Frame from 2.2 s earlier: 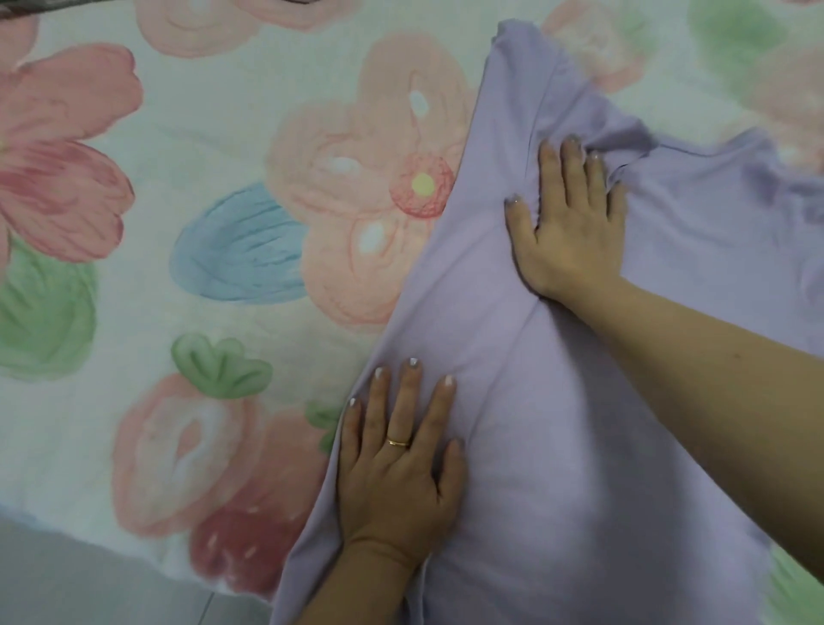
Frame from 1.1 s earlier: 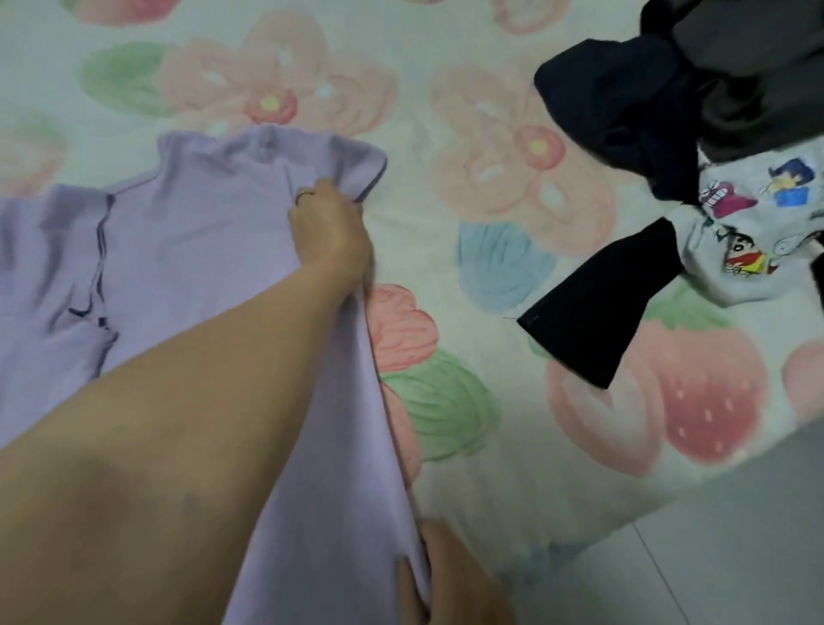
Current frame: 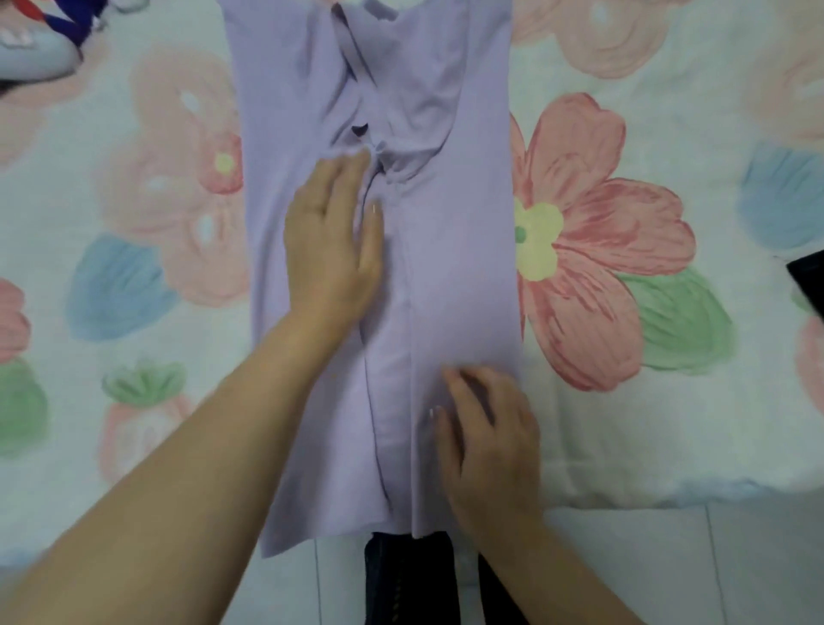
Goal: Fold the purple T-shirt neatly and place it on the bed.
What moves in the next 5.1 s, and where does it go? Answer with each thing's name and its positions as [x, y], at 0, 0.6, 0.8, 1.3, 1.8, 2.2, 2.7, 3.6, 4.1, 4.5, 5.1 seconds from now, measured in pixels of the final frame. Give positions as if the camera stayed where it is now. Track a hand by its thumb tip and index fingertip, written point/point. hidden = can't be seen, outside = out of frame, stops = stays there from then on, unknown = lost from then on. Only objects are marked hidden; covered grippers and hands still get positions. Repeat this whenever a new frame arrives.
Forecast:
purple T-shirt: [393, 271] [369, 271] [366, 296] [371, 292] [313, 123] [370, 124] [320, 112] [392, 287] [412, 377] [386, 372] [390, 375]
left hand: [371, 208]/[359, 159] [373, 444]/[353, 396] [356, 344]/[339, 291] [289, 449]/[234, 402] [212, 125]/[209, 95] [284, 164]/[232, 177] [528, 79]/[458, 91] [337, 338]/[252, 307] [339, 382]/[282, 323] [213, 263]/[207, 272] [270, 347]/[252, 350]
right hand: [449, 400]/[456, 372] [441, 489]/[432, 443] [423, 337]/[427, 282] [490, 445]/[524, 419] [488, 117]/[490, 92] [471, 135]/[489, 160] [446, 172]/[450, 131] [494, 314]/[530, 276] [536, 332]/[561, 311] [502, 231]/[513, 212] [520, 309]/[522, 330]

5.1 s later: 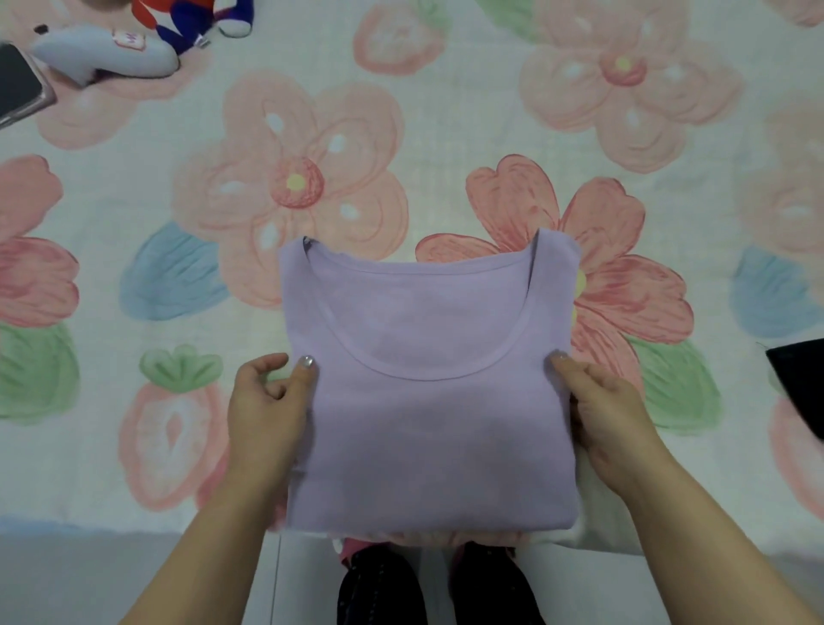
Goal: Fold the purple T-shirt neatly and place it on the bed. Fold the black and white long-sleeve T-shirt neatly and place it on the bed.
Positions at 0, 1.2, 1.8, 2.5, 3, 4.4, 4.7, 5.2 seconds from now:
purple T-shirt: [431, 393] [435, 396] [423, 393] [56, 266] [135, 240] stops
black and white long-sleeve cartoon T-shirt: [801, 380] [801, 380] hidden hidden hidden outside outside [600, 364]
left hand: [309, 352]/[288, 352] [296, 464]/[292, 480] [301, 340]/[294, 314] [12, 270]/outside [210, 280]/[181, 254] [425, 261]/[379, 207] [544, 327]/[528, 264] [529, 330]/[513, 256]
right hand: [542, 353]/[543, 372] [545, 467]/[565, 502] [502, 322]/[500, 319] [54, 236]/[67, 163] [251, 264]/[257, 223] [731, 346]/[797, 304] [705, 344]/[699, 340] [657, 341]/[688, 311]

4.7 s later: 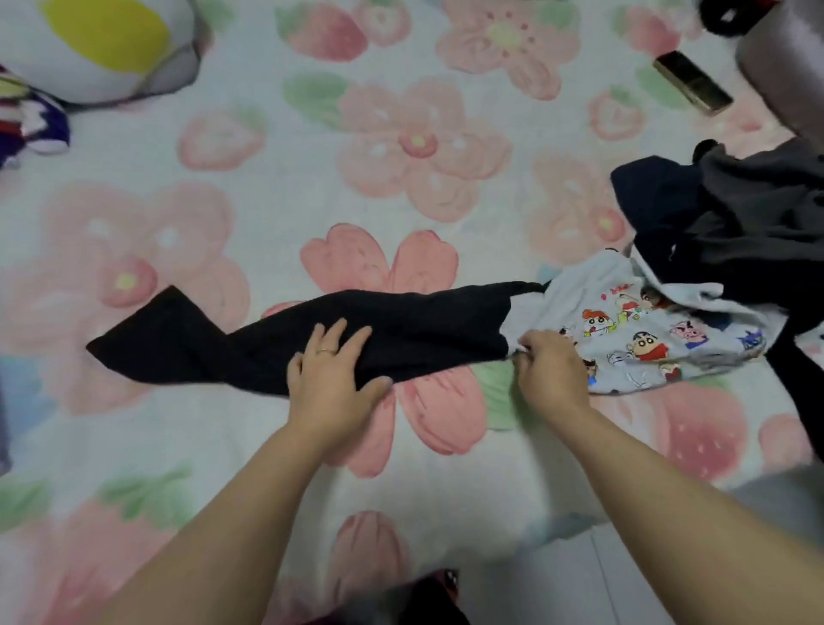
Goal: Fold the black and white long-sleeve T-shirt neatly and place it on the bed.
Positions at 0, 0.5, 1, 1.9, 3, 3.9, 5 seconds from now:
black and white long-sleeve cartoon T-shirt: [605, 332] [440, 392] [409, 405] hidden hidden hidden hidden
left hand: [389, 368]/[367, 315] [361, 377]/[342, 313] [238, 379]/[201, 341] unknown
right hand: [527, 350]/[524, 347] [468, 361]/[486, 331] [444, 294]/[445, 292] unknown

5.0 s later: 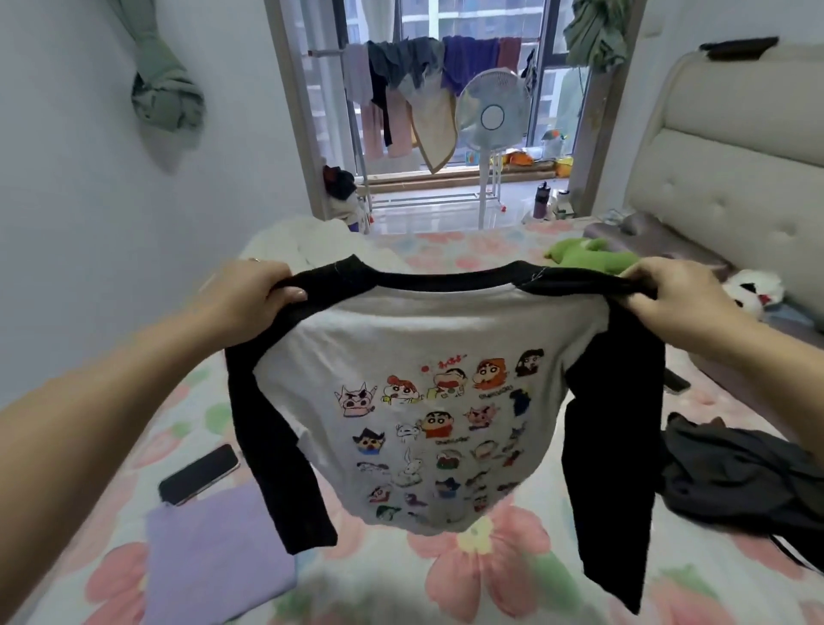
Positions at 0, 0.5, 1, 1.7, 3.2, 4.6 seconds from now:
black and white long-sleeve cartoon T-shirt: [438, 412] [438, 467] [453, 513] [446, 519] [443, 520] [444, 536]
left hand: [298, 283]/[283, 286] [277, 371]/[247, 370] [274, 384]/[276, 382] [403, 550]/[394, 523] [358, 604]/[360, 592] [395, 511]/[388, 485]
right hand: [619, 289]/[614, 280] [598, 358]/[629, 357] unknown

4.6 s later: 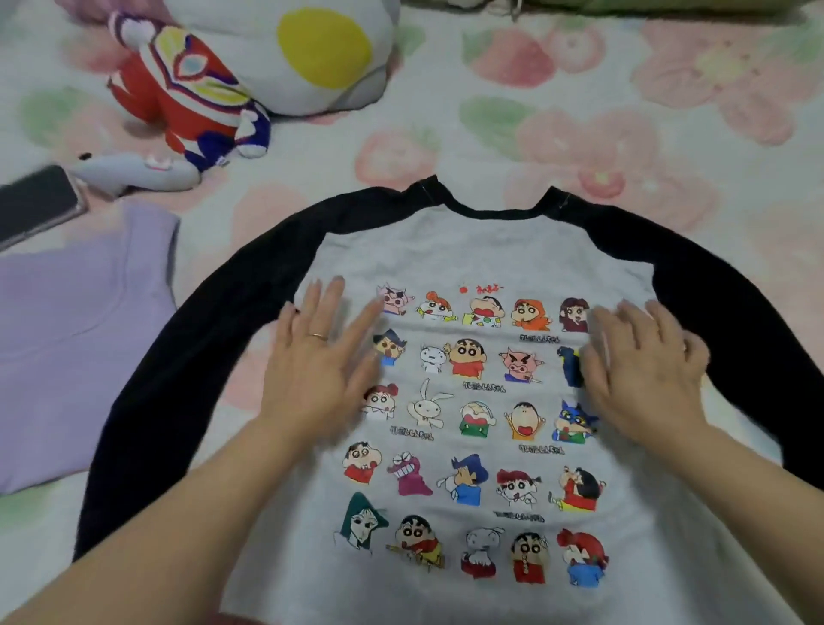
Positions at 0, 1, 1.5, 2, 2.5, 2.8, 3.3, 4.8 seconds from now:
black and white long-sleeve cartoon T-shirt: [474, 399] [340, 380] [400, 380] [316, 299] [274, 282] [389, 331] [357, 345] [471, 393]
left hand: [375, 343]/[368, 287] outside outside outside outside outside outside [597, 282]/[616, 229]
right hand: [586, 349]/[595, 321] [265, 191]/[276, 189] [249, 255]/[254, 215] [244, 288]/[266, 232] [234, 242]/[261, 200] [238, 218]/[260, 215] [228, 187]/[239, 191] [775, 391]/outside

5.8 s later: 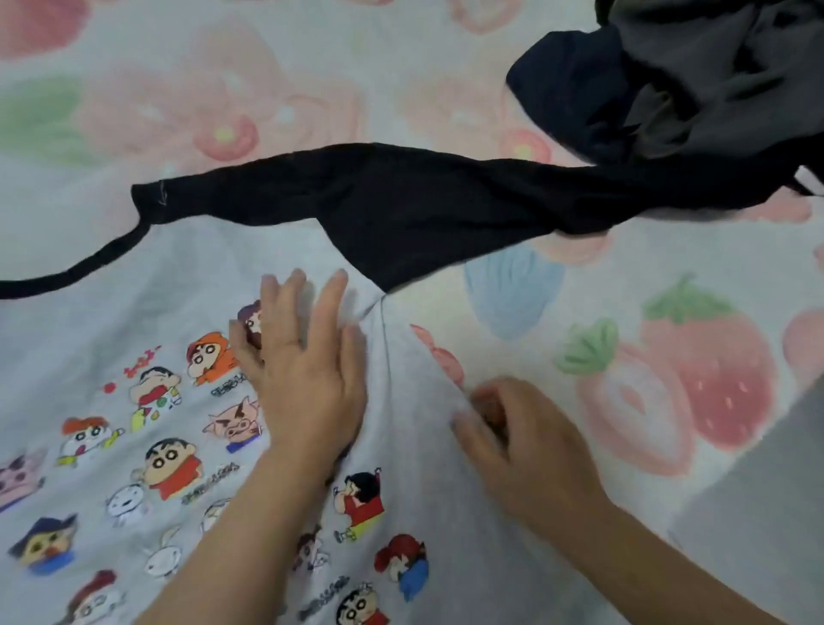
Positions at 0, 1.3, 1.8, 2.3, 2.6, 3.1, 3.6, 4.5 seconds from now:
black and white long-sleeve cartoon T-shirt: [206, 477] [237, 514] [242, 453] [208, 463] [269, 417] [278, 336] [294, 348] [299, 312]
left hand: [346, 323]/[335, 274] outside outside [84, 295]/[38, 247] [333, 179]/[319, 139] [318, 103]/[303, 105] [445, 216]/[427, 159] [461, 234]/[423, 167]
right hand: [455, 413]/[467, 402] [223, 229]/[246, 215] [172, 152]/[197, 144] [237, 250]/[220, 196] [520, 170]/[529, 152] [650, 153]/[655, 176] [714, 230]/[736, 259] [746, 204]/[764, 203]

